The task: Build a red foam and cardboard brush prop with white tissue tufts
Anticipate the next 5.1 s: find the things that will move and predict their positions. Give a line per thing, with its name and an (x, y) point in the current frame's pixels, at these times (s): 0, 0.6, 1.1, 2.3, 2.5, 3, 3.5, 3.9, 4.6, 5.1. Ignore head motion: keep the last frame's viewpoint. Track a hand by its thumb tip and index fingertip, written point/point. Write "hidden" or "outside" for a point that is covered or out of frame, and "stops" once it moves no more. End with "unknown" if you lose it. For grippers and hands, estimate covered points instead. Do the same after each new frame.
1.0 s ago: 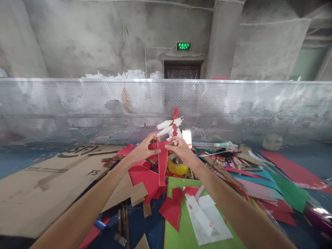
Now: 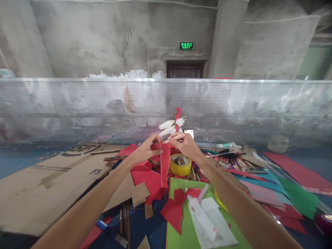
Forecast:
pale pink marking pen: (175, 138) (175, 138) (176, 138) (178, 145) (178, 146) (179, 148) (179, 148) (183, 142) (183, 146) (183, 147)
left hand: (164, 150)/(160, 144) (164, 150)/(160, 145) (164, 150)/(160, 145) (164, 150)/(160, 145) (163, 150)/(159, 145) (163, 150)/(162, 147) (163, 150)/(169, 147) (164, 150)/(169, 148) (165, 150)/(167, 139) (164, 150)/(166, 139)
right hand: (170, 138)/(167, 142) (170, 139)/(167, 143) (171, 138)/(169, 143) (169, 149)/(170, 145) (167, 151)/(171, 147) (168, 150)/(172, 148) (168, 150)/(172, 148) (176, 141)/(175, 140) (176, 145)/(173, 148) (175, 146)/(173, 149)

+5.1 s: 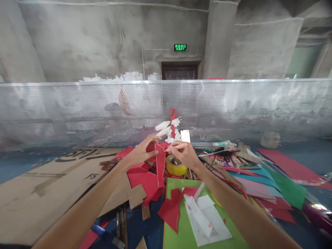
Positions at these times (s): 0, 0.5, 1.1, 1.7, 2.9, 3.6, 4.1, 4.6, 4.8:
pale pink marking pen: (177, 147) (176, 148) (172, 156) (167, 159) (176, 165) (176, 166) (173, 169) (169, 174) (171, 171)
right hand: (170, 147)/(168, 150) (170, 148)/(168, 152) (166, 156)/(161, 155) (164, 159)/(157, 157) (172, 165)/(168, 161) (172, 166)/(168, 163) (170, 170)/(166, 167) (167, 174)/(163, 171) (168, 173)/(163, 169)

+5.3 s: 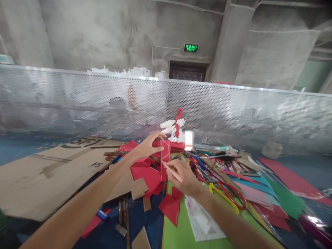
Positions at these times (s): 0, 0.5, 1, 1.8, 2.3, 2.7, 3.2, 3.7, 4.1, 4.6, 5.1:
red foam piece with white outline: (165, 158) (164, 157) (166, 159) (186, 179) (183, 182) (169, 185) (165, 189) (157, 188) (159, 190) (158, 186) (160, 179)
pale pink marking pen: (173, 172) (177, 154) (182, 156) (202, 172) (201, 176) (199, 172) (195, 167) (190, 179) stops
yellow-handled scissors: (215, 189) (215, 189) (215, 189) (215, 189) (215, 189) (215, 189) (215, 189) (215, 189) (217, 193) (219, 184) (202, 180)
left hand: (164, 148)/(166, 138) (164, 147)/(165, 138) (155, 163)/(163, 140) (157, 145)/(159, 131) (182, 164)/(177, 165) (171, 168)/(166, 169) (173, 173)/(170, 173) (172, 179)/(166, 181) (174, 181)/(168, 183) (170, 173)/(167, 172) (169, 165)/(165, 163)
right hand: (170, 171)/(167, 168) (166, 156)/(171, 153) (169, 157)/(175, 155) (187, 175)/(193, 172) (186, 181)/(190, 176) (199, 195)/(193, 185) (206, 183)/(194, 184) (218, 195)/(215, 185) (224, 195)/(218, 188) (222, 187)/(221, 179) (203, 183)/(196, 175)

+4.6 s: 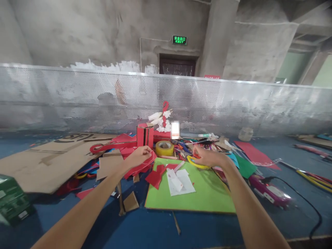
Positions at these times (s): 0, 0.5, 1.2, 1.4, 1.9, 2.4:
red foam piece with white outline: (144, 165) (145, 159) (145, 154) stops
yellow-handled scissors: (193, 160) (179, 157) (172, 158) stops
left hand: (153, 155)/(151, 155) (152, 148)/(149, 147) (150, 141)/(148, 141) (152, 141)/(149, 143) stops
right hand: (194, 161)/(195, 157) (178, 159)/(175, 154) (167, 161)/(164, 160) (165, 163)/(165, 162) (162, 162)/(163, 161) (163, 159)/(164, 161)

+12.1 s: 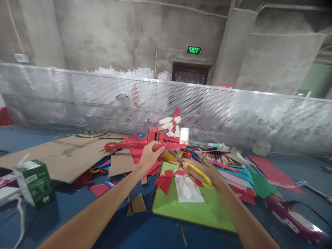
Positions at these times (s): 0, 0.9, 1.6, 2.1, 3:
red foam piece with white outline: (162, 147) (162, 151) (169, 158) (178, 162) (185, 154)
red foam-covered cardboard box: (156, 137) (156, 137) (156, 137) (156, 137) (160, 155)
yellow-handled scissors: (188, 165) (187, 164) (198, 184) stops
left hand: (165, 147)/(162, 147) (167, 149)/(165, 150) (171, 159)/(170, 156) (152, 138)/(151, 135) (145, 150)/(151, 149)
right hand: (180, 169)/(180, 168) (178, 163)/(184, 170) (186, 171)/(187, 168) (180, 161)/(178, 161) (186, 154)/(187, 150)

